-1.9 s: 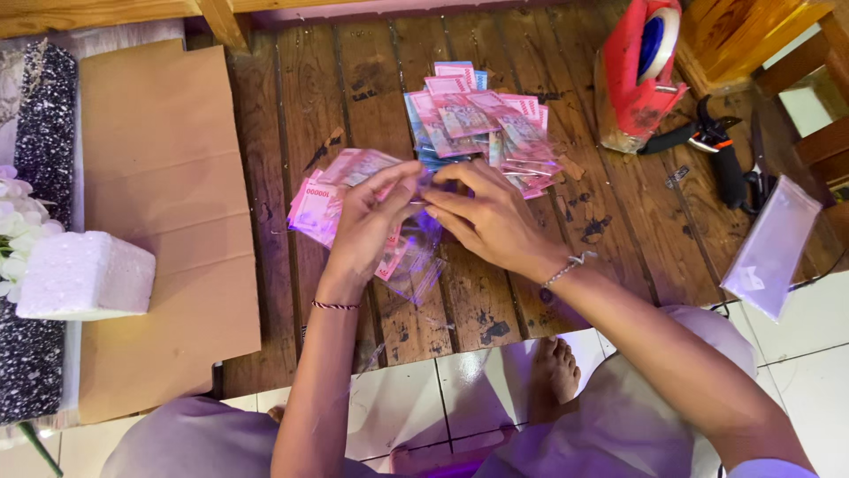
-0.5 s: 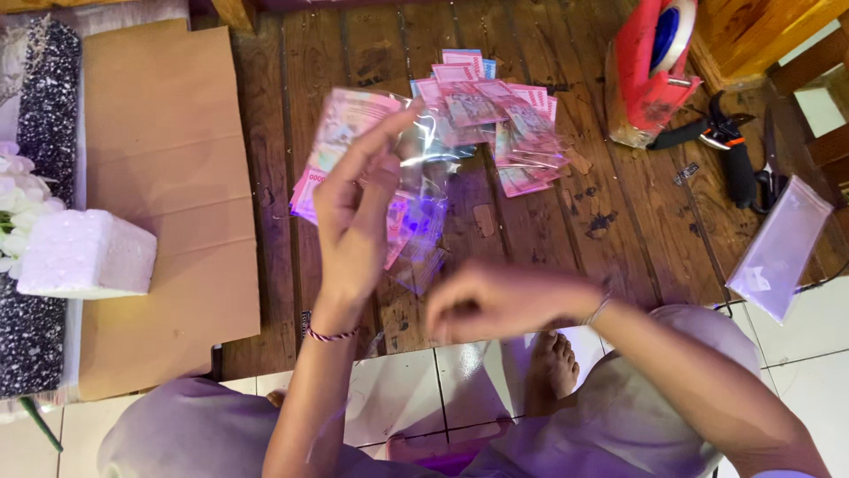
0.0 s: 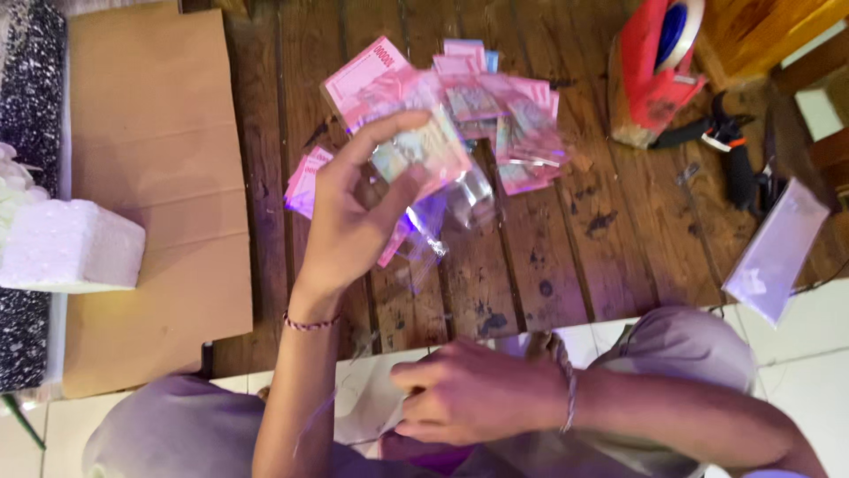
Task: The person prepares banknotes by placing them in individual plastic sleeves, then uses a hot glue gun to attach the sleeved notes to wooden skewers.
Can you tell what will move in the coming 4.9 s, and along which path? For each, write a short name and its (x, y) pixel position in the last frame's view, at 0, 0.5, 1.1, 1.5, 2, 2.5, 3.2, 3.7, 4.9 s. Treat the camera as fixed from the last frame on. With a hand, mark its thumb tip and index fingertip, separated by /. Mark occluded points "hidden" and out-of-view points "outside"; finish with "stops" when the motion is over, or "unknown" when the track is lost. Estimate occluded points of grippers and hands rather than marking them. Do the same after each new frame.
pink banknote in clear sleeve: (405, 122) (406, 125) (414, 152) (504, 116) (495, 117) (498, 127) (497, 126) (542, 121) (551, 106)
pink banknote in clear sleeve: (308, 186) (308, 186) (308, 186) (308, 186) (308, 186) (308, 186) (308, 186) (385, 210) (446, 154)
left hand: (424, 173)/(421, 121) (435, 174)/(418, 129) (465, 213)/(449, 135) (472, 228)/(468, 149) (475, 185)/(469, 162) (476, 186)/(427, 164) (483, 191)/(481, 148) (403, 223)/(382, 189) (458, 182)/(456, 148)
right hand: (399, 427)/(435, 418) outside (508, 224)/(503, 165) (519, 174)/(521, 165) (523, 167)/(537, 147) (522, 167)/(555, 131) (533, 158)/(527, 122) (554, 141)/(568, 97) (496, 161)/(500, 146)

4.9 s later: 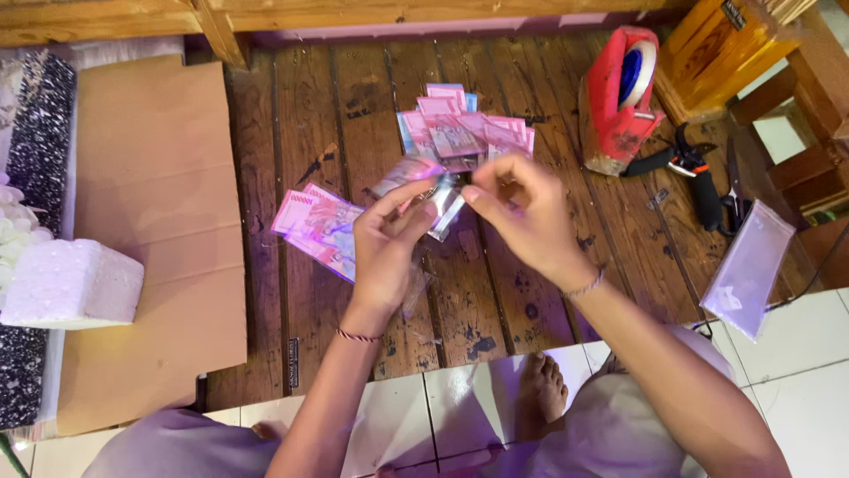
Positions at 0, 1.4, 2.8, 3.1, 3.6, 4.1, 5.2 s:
pink banknote in clear sleeve: (418, 186) (376, 163) (376, 131) (384, 123) (454, 154) (450, 142) (452, 147)
left hand: (435, 209)/(432, 178) (439, 224)/(460, 199) (393, 192)/(368, 143) (405, 201)/(382, 155) (461, 230)/(455, 184) (461, 223)/(451, 186) (460, 219)/(457, 181)
right hand: (468, 189)/(472, 175) (465, 213)/(456, 198) outside (401, 463)/(386, 444) (493, 243)/(484, 205) (499, 200)/(496, 184) (494, 199)/(482, 153)

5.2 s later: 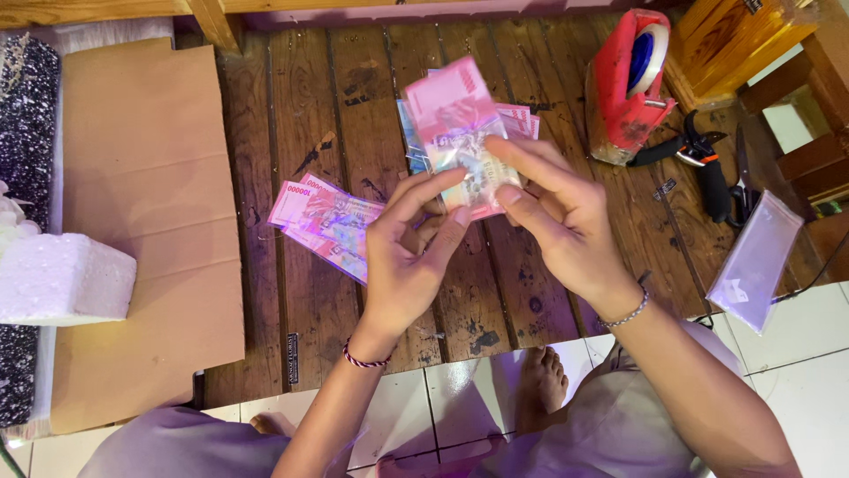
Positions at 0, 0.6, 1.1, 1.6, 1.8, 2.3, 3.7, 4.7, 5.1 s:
pink banknote in clear sleeve: (460, 138) (516, 144) (518, 131) stops
pink banknote in clear sleeve: (325, 219) (318, 222) (389, 181) (423, 181) (424, 192) (393, 178) (402, 159) (456, 143) (461, 160)
left hand: (466, 214)/(463, 174) (401, 230)/(394, 211) (440, 216)/(432, 172) (451, 212)/(459, 180) (436, 204)/(439, 161) (445, 203)/(444, 153) (423, 200)/(399, 158) (459, 216)/(448, 190) (460, 217)/(407, 200)
right hand: (502, 193)/(490, 144) (542, 146)/(548, 113) (456, 212)/(448, 177) (466, 195)/(465, 160) (479, 196)/(471, 172) (473, 201)/(464, 191) (417, 365)/(407, 354) (504, 195)/(509, 171) (508, 186)/(526, 154)

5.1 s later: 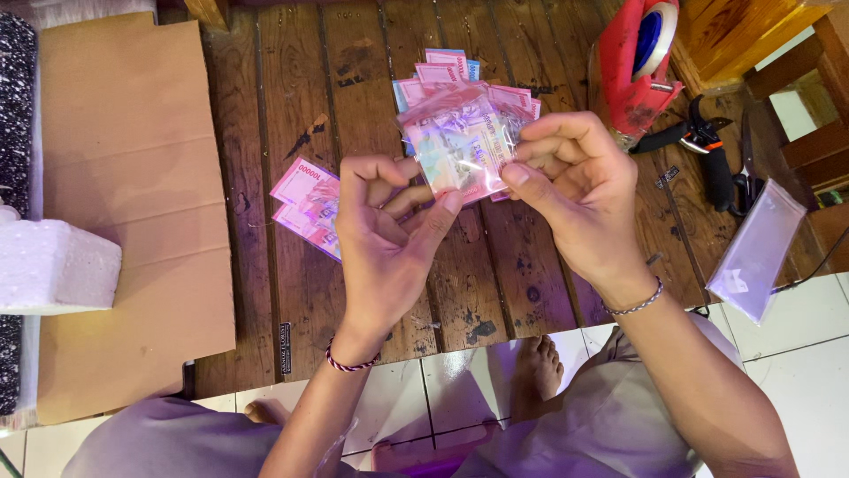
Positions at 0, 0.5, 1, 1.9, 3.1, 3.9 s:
pink banknote in clear sleeve: (458, 143) (457, 139) (540, 82) (506, 101) stops
pink banknote in clear sleeve: (310, 191) (310, 191) (310, 191) (407, 73) outside outside
left hand: (456, 204)/(400, 186) (459, 204)/(452, 167) (434, 192)/(429, 166) (378, 104)/(364, 48) (381, 136)/(334, 61) (337, 167)/(350, 121)
right hand: (508, 172)/(527, 138) (506, 178)/(484, 154) (567, 102)/(565, 70) (416, 121)/(432, 38) (424, 134)/(444, 119) (380, 163)/(378, 130)

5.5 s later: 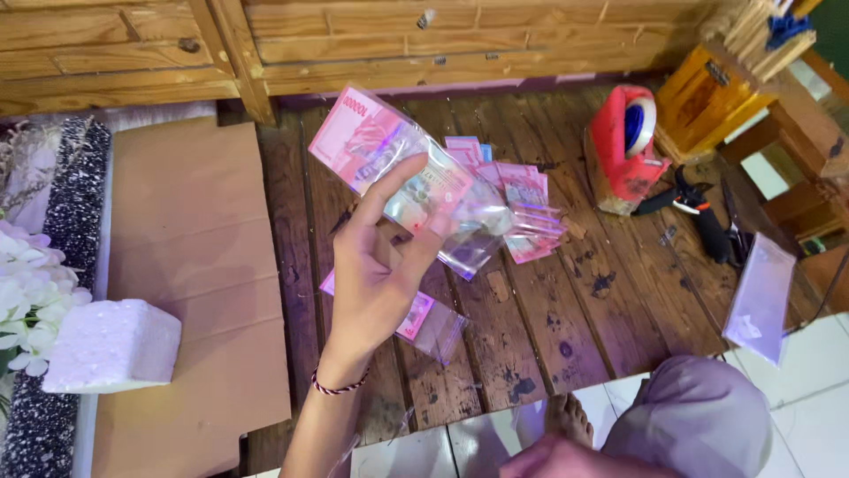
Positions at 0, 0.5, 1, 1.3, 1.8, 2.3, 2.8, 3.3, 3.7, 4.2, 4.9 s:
pink banknote in clear sleeve: (395, 166) (448, 195) (457, 192) (442, 176) (452, 178) (457, 176) (455, 168) (506, 151) (515, 194) (518, 185) (518, 185)
pink banknote in clear sleeve: (405, 312) (405, 312) (405, 312) (405, 312) (405, 312) (405, 312) (405, 312) (405, 312) (405, 312) (392, 304) (484, 183)
left hand: (447, 220)/(429, 164) (486, 256)/(488, 203) (471, 246)/(457, 188) (477, 239)/(469, 200) (479, 242)/(466, 192) (474, 241)/(464, 196) (477, 243)/(480, 208) (467, 250)/(477, 214) (435, 220)/(434, 197) (424, 211)/(421, 193) (499, 290)/(516, 281)
right hand: outside (526, 255)/(514, 200) (507, 218)/(502, 213) (501, 222)/(498, 213) (504, 219)/(515, 210) (506, 217)/(524, 200) (508, 216)/(495, 189) (534, 185)/(561, 146) (540, 204)/(552, 181) (421, 317)/(430, 299) (501, 221)/(512, 204)

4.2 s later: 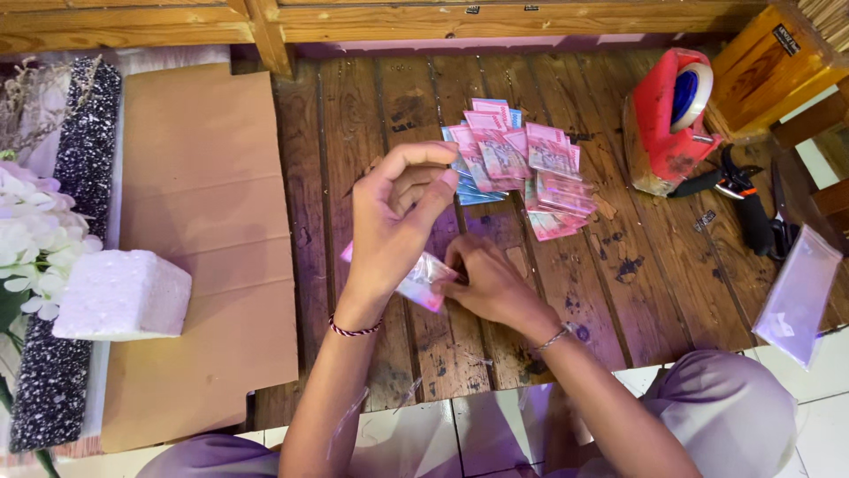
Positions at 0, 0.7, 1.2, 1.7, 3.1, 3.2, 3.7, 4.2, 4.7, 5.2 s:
pink banknote in clear sleeve: (414, 276) (566, 139) (568, 130) (577, 164) (526, 253) (507, 289) (479, 307) (451, 326) (421, 345) (423, 346)
left hand: (455, 176)/(453, 156) (530, 269)/(551, 262) (492, 202)/(523, 169) (512, 234)/(566, 199) (495, 199)/(495, 169) (484, 211)/(485, 195) unknown
right hand: (438, 288)/(449, 270) (538, 194)/(553, 175) (528, 211)/(520, 198) (544, 199)/(539, 195) (474, 406)/(450, 369) (469, 447)/(441, 411) (439, 439)/(403, 419) (511, 428)/(526, 401) outside/(467, 438) (473, 477)/(466, 446)

